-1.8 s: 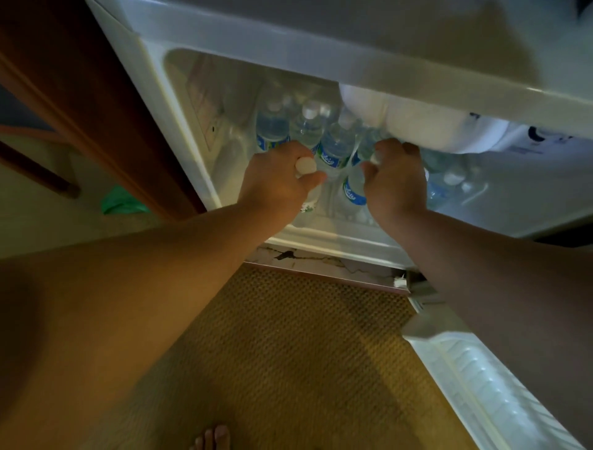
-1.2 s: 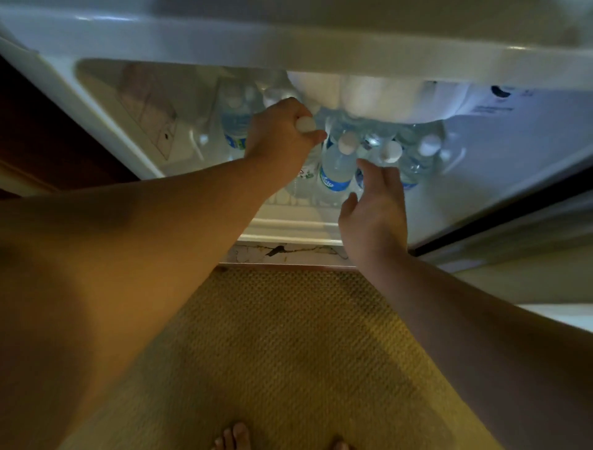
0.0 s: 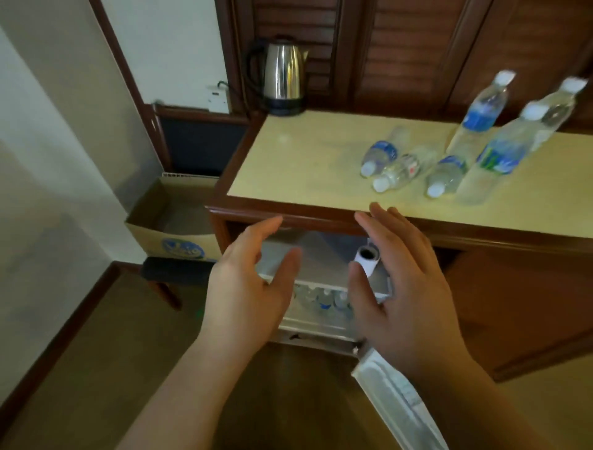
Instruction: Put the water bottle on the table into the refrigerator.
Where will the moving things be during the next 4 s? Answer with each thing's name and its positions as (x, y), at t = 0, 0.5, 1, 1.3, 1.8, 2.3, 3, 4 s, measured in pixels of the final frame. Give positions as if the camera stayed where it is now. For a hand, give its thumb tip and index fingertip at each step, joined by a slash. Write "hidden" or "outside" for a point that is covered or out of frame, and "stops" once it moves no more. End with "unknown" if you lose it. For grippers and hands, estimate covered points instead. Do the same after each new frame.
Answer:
water bottle with blue label: (382, 154) (382, 154) (382, 154) (384, 148) (363, 142) (315, 176) (273, 342) (272, 319)
clear water bottle with white and red label: (405, 169) (405, 169) (405, 169) (407, 165) (407, 161) (402, 199) (323, 357) (291, 297)
left hand: (297, 257)/(278, 217) (347, 169)/(335, 132) (374, 152)/(361, 156) (381, 156)/(360, 173) (344, 149)/(334, 156) (311, 158)/(300, 136) (273, 333)/(269, 320) (274, 313)/(273, 309)
right hand: (355, 263)/(365, 212) (395, 199)/(413, 151) (369, 178)/(383, 156) (366, 176)/(384, 164) (384, 179)/(395, 168) (429, 196)/(437, 179) (325, 347)/(328, 335) (293, 288)/(296, 285)

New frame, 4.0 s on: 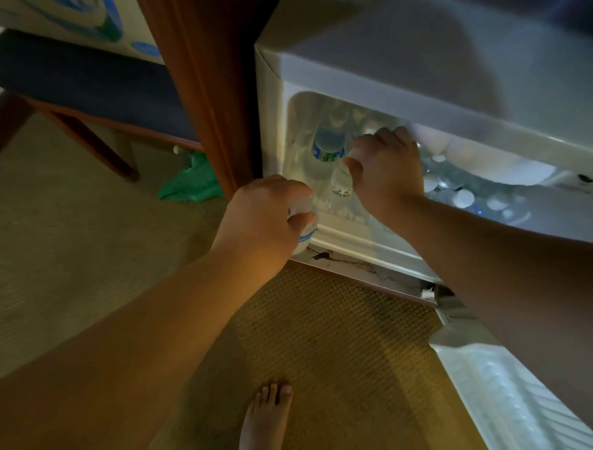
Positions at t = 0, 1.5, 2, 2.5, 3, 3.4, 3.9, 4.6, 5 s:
water bottle with blue label: (302, 227) hidden (312, 171) stops
right hand: (354, 160)/(362, 154) (381, 244)/(396, 205) (459, 275)/(500, 203) unknown

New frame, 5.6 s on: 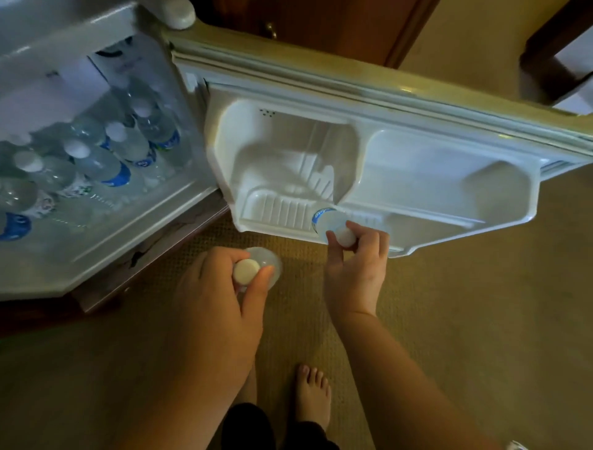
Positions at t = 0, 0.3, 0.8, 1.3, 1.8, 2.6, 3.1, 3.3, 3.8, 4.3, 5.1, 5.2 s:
water bottle with blue and green label: (259, 268) (286, 263) (287, 243) (295, 213) (300, 197) (302, 205) (349, 219) (365, 222) (352, 225) stops
water bottle with green and blue label: (331, 225) (362, 229) (385, 228) (393, 223) (391, 229) stops
left hand: (270, 271)/(255, 266) (299, 261)/(282, 257) (302, 233)/(281, 226) (308, 193)/(289, 187) (317, 165)/(299, 157) (312, 197)/(299, 190) (370, 207)/(354, 223) (384, 208)/(371, 221) (337, 325)/(298, 264) unknown
right hand: (332, 237)/(348, 229) (375, 219)/(385, 233) (387, 221)/(398, 226) (405, 215)/(411, 215) (381, 258)/(407, 237) (351, 279)/(371, 249) (368, 285)/(386, 251) (379, 286)/(396, 252) (414, 290)/(441, 216) unknown

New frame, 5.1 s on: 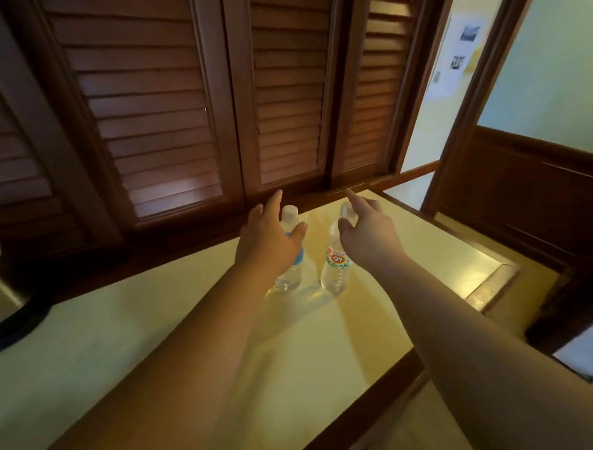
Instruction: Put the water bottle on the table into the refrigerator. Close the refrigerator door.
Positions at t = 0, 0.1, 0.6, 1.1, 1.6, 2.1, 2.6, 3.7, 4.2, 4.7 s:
water bottle with blue label: (291, 252) (291, 253) (311, 358) outside outside outside outside outside outside outside
clear water bottle with white and red label: (338, 253) (338, 254) (405, 354) outside outside outside outside outside stops
left hand: (305, 221)/(279, 190) (306, 220)/(291, 198) (327, 371)/(308, 344) outside outside outside outside outside outside outside
right hand: (341, 216)/(349, 186) (338, 216)/(345, 192) (454, 378)/(464, 357) outside outside outside outside outside outside outside

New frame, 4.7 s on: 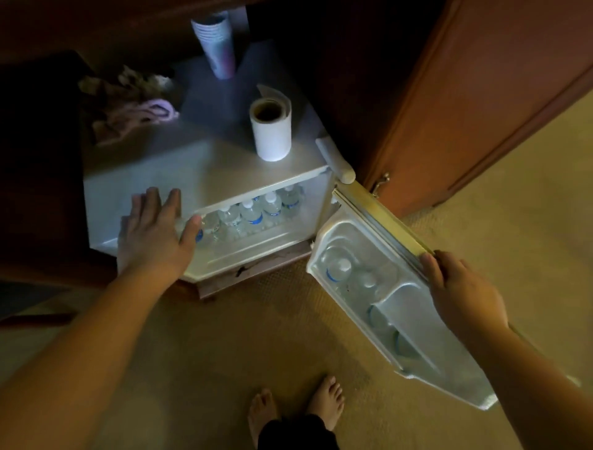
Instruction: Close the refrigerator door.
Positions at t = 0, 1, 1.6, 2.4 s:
mini refrigerator door: (422, 302) (250, 297) (211, 258) (203, 231)
left hand: (196, 216)/(174, 188) (147, 232)/(130, 212) (145, 232)/(130, 213) (153, 241)/(122, 211)
right hand: (426, 255)/(428, 260) (259, 267)/(290, 276) (199, 288)/(201, 234) (176, 280)/(190, 207)

